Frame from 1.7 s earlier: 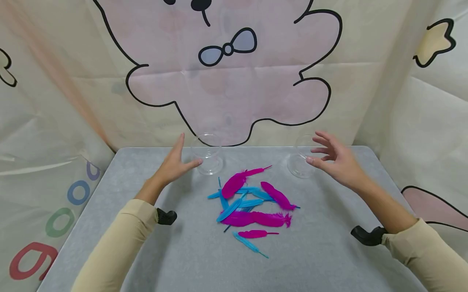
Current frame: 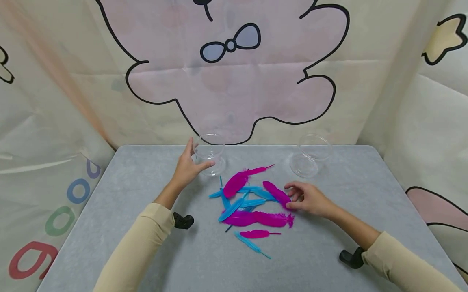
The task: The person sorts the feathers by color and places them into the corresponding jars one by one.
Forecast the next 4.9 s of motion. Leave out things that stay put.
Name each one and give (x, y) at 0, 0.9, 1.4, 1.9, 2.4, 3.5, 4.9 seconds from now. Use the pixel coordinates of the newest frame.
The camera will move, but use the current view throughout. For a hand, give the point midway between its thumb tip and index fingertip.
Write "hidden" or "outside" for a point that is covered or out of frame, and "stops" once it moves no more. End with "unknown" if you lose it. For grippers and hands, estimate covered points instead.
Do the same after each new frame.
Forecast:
magenta feather: (278, 195) (278, 199) (277, 198) (277, 194) (274, 182) (241, 142) (217, 140)
right hand: (290, 199) (290, 199) (292, 198) (291, 196) (287, 184) (257, 140) (228, 135)

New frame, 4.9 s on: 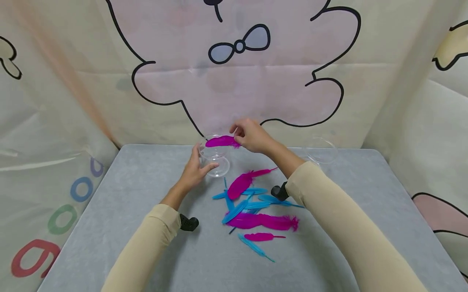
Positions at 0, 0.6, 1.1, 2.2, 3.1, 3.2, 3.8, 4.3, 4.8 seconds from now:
magenta feather: (224, 142) (216, 144) (219, 152) (227, 158) stops
right hand: (235, 137) (226, 139) (226, 141) (279, 172) (294, 208) (295, 210) (296, 221) stops

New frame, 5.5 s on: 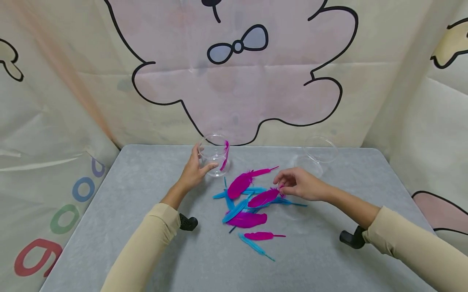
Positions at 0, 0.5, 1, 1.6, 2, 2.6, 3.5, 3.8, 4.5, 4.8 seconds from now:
fluffy magenta feather: (265, 198) (256, 174) (248, 158) (234, 142) (226, 140) (217, 151) (224, 150) stops
right hand: (281, 190) (275, 168) (267, 151) (252, 136) (242, 131) (228, 140) (249, 159) (264, 187) (274, 224) (276, 232)

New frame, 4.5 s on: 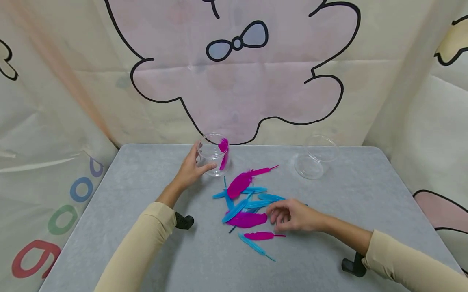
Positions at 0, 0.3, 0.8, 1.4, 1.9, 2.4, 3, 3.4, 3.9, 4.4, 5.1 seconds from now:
small magenta feather: (261, 236) (261, 236) (261, 237) (261, 239) (252, 210) (243, 179) (240, 148) (232, 139) (220, 143) (220, 155) (219, 164)
right hand: (274, 225) (277, 233) (277, 235) (277, 236) (272, 215) (262, 182) (255, 148) (248, 138) (233, 140) (226, 144) (245, 170)

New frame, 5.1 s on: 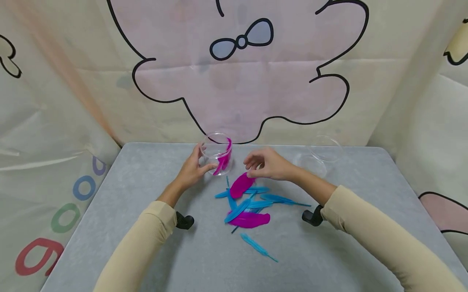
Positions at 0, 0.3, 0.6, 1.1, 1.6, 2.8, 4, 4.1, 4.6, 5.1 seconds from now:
broad magenta feather: (249, 220) (249, 220) (249, 220) (249, 220) (250, 219) (249, 215) (247, 165) (247, 162) (236, 145) (228, 139)
right hand: (248, 171) (256, 190) (262, 207) (263, 219) (263, 220) (268, 212) (265, 159) (264, 155) (255, 139) (246, 133)

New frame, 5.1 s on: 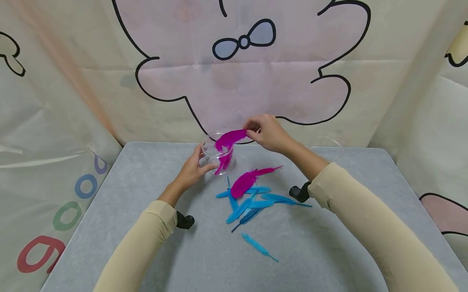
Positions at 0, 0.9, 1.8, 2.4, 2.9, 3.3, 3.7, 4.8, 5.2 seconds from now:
broad magenta feather: (230, 139) (219, 144) (222, 155) stops
slim magenta feather: (266, 171) (266, 171) (266, 171) (266, 171) (266, 171) (266, 171) (265, 170) (264, 162) (267, 151)
right hand: (248, 133) (232, 139) (257, 144) (278, 156) (282, 165) (282, 166) (282, 166) (282, 157) (284, 146)

